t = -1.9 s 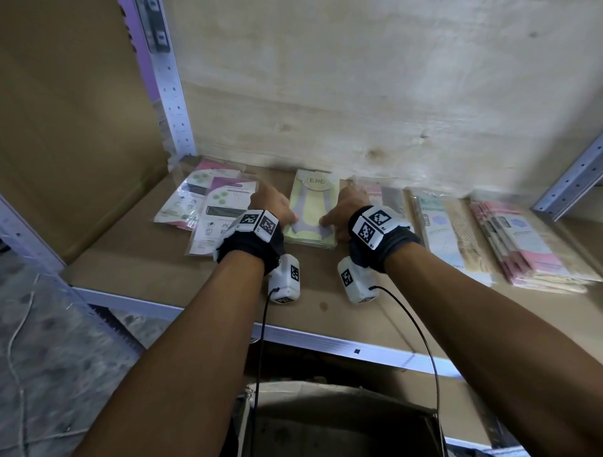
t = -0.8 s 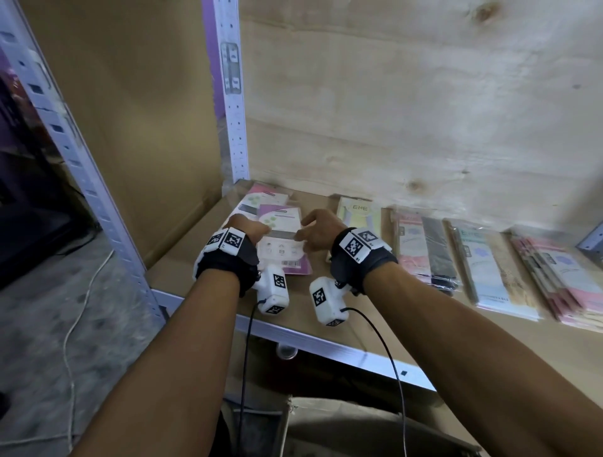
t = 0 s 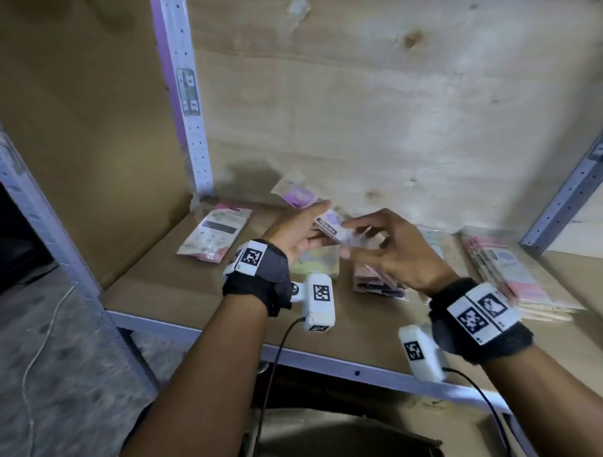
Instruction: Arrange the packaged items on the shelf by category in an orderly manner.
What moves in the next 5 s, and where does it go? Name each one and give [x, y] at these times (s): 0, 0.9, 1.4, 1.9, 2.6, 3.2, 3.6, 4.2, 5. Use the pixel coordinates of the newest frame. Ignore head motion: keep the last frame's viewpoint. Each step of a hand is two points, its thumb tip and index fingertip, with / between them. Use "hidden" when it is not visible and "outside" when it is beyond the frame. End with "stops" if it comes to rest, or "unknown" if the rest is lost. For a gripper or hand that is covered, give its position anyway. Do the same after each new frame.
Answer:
purple-label beige stocking packet: [325, 220] [423, 285] [415, 272] [409, 271] [405, 277] [385, 247] [385, 244] [394, 253] [458, 242]
left hand: [333, 205]/[332, 211] [369, 216]/[356, 241] [354, 199]/[361, 228] [350, 205]/[356, 228] [339, 190]/[351, 220] [370, 225]/[367, 242] [364, 219]/[365, 248] [387, 276]/[380, 262] [456, 263]/[442, 251]
right hand: [345, 249]/[347, 226] [453, 263]/[448, 271] [436, 242]/[444, 269] [427, 245]/[435, 272] [429, 252]/[439, 281] [422, 245]/[418, 263] [423, 239]/[407, 250] [411, 256]/[415, 264] [481, 264]/[494, 250]

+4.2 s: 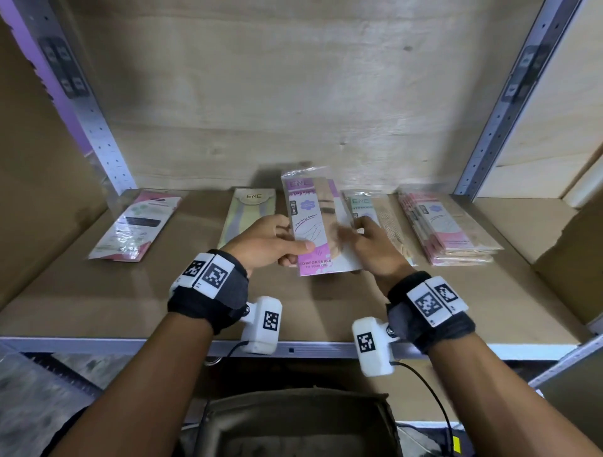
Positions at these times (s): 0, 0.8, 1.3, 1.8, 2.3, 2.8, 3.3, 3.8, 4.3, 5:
purple-label beige stocking packet: [318, 222] [387, 201] [380, 224] [371, 214] stops
pink-label black stocking packet: [138, 225] [138, 225] [138, 225] [138, 225] [148, 221] [141, 234] [174, 194] [341, 243] [359, 250] [344, 249]
left hand: [311, 247]/[307, 233] [383, 222]/[371, 212] [374, 245]/[353, 227] [365, 210]/[343, 212] [127, 214]/[126, 218] [108, 244]/[108, 252] [166, 175]/[178, 190] [324, 229]/[330, 230] [306, 200]/[301, 229] [290, 184]/[281, 221]
right hand: [334, 223]/[342, 230] [407, 221]/[420, 204] [398, 245]/[405, 234] [392, 225]/[394, 212] [220, 214]/[215, 215] [143, 238]/[163, 224] [185, 230]/[184, 207] [368, 212]/[370, 240] [387, 205]/[396, 243] [376, 205]/[383, 243]

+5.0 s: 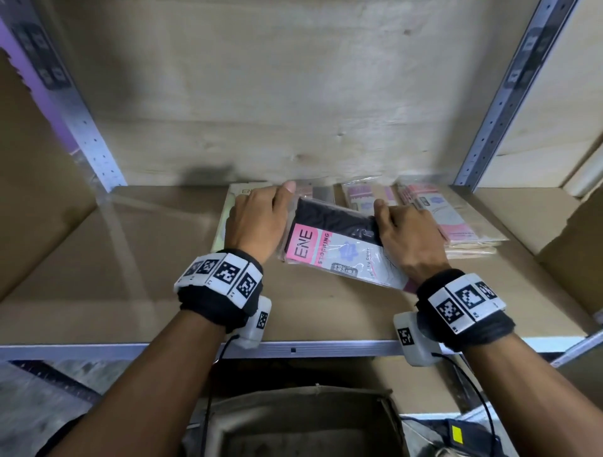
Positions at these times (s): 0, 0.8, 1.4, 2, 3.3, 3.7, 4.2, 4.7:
pink-label black stocking packet: [345, 244] [339, 240] [338, 241] [341, 242] [322, 214] [321, 215] [320, 185] [317, 185]
left hand: [287, 177]/[279, 216] [273, 172]/[272, 206] [268, 175]/[271, 204] [246, 169]/[276, 196] [296, 191]/[303, 211] [300, 194]/[307, 215] [305, 205]/[299, 190] [297, 204]/[294, 191]
right hand: [378, 198]/[386, 237] [369, 201]/[376, 224] [364, 208]/[369, 215] [364, 209]/[370, 216] [355, 200]/[353, 213] [353, 202]/[348, 214] [340, 205]/[350, 188] [333, 202]/[347, 187]

